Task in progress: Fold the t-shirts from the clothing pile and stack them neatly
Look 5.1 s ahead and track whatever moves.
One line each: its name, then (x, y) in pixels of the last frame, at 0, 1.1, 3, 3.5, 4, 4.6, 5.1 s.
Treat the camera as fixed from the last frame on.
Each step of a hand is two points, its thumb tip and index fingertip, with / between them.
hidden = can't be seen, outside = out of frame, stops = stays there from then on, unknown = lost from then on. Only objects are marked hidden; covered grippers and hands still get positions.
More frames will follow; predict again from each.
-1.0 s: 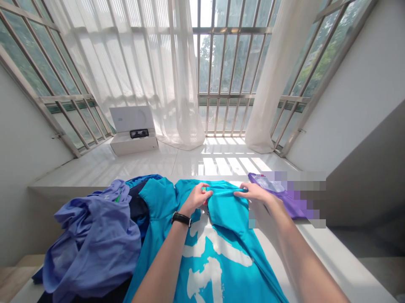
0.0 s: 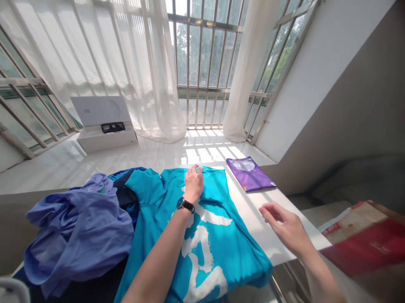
turquoise t-shirt with white lettering: (193, 229) (199, 236) (201, 235) (199, 230) (196, 223) stops
left hand: (202, 176)/(204, 171) (217, 183)/(218, 175) (216, 185)/(223, 186) (212, 186)/(221, 183) (194, 171)/(195, 173) (196, 174)/(196, 169) (197, 173)/(202, 168)
right hand: (259, 210)/(259, 214) (274, 277)/(280, 287) outside unknown

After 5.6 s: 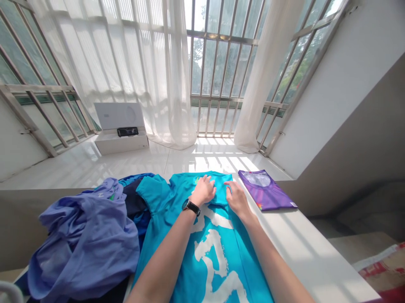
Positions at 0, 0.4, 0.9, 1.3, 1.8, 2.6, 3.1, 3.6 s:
turquoise t-shirt with white lettering: (204, 239) (202, 236) (214, 231) (220, 229) (218, 233) (222, 232) (225, 232) (225, 230)
left hand: (213, 188)/(216, 182) (209, 188)/(214, 178) (178, 176)/(176, 165) (163, 185)/(161, 175) (162, 192)/(166, 186) (192, 189)/(197, 180) (181, 191)/(189, 180) (179, 185)/(184, 181)
right hand: (228, 187)/(222, 183) (213, 186)/(214, 180) (216, 188)/(221, 178) (221, 185)/(225, 175) (183, 177)/(181, 175) (182, 198)/(189, 183) unknown

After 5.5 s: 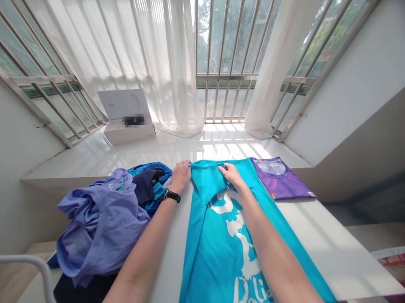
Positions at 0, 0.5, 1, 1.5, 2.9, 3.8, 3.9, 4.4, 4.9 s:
turquoise t-shirt with white lettering: (234, 217) (235, 217) (238, 218) (237, 217) (236, 216) (237, 216) (236, 218) (246, 240) (248, 247)
left hand: (189, 167)/(191, 163) (188, 166)/(191, 165) (189, 162)/(191, 163) (189, 164)/(190, 165) (191, 163)/(192, 162) (203, 169)/(202, 162) (201, 189)/(201, 182) outside outside
right hand: (215, 165)/(224, 170) (216, 168)/(216, 170) (219, 165)/(222, 169) (216, 169)/(224, 172) (218, 173)/(226, 176) (222, 173)/(228, 177) (221, 168)/(227, 172) (203, 190)/(209, 193) outside

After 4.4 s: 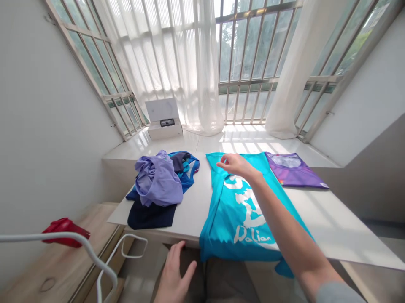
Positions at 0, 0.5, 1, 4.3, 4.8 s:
turquoise t-shirt with white lettering: (247, 199) (248, 202) (249, 202) (246, 200) (236, 198)
left hand: (190, 260)/(188, 244) (206, 257)/(207, 247) (224, 282)/(225, 273) (226, 174)/(225, 173) (224, 176)/(220, 166)
right hand: (218, 164)/(222, 167) (215, 242)/(217, 247) (224, 260)/(219, 248) (253, 233)/(251, 237) (242, 175)/(242, 172)

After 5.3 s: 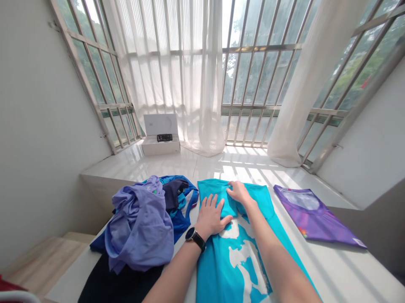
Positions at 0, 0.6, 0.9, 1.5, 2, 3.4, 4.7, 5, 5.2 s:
left hand: (232, 217)/(224, 200) (212, 182)/(212, 180) (208, 184)/(207, 182) (206, 181)/(205, 182) (206, 180)/(205, 181) (207, 182)/(206, 183) (206, 181)/(205, 182) (218, 186)/(217, 180) (229, 195)/(227, 185)
right hand: (228, 188)/(227, 185) (227, 185)/(228, 185) (228, 187)/(231, 189) (230, 183)/(234, 188) (229, 189)/(237, 192) (235, 199)/(241, 201) (242, 183)/(242, 182) unknown

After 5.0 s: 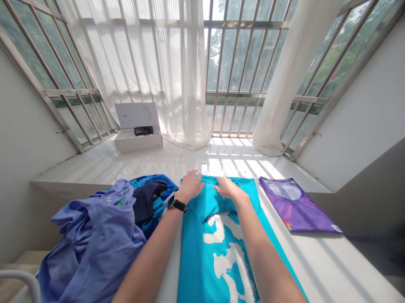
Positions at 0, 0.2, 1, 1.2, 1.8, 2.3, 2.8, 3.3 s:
turquoise t-shirt with white lettering: (227, 246) (226, 246) (227, 243) (228, 245) (235, 276) (235, 276) (235, 278) (236, 301)
left hand: (202, 183)/(201, 177) (214, 192)/(211, 182) (205, 177)/(204, 168) (204, 173)/(202, 161) outside outside outside outside

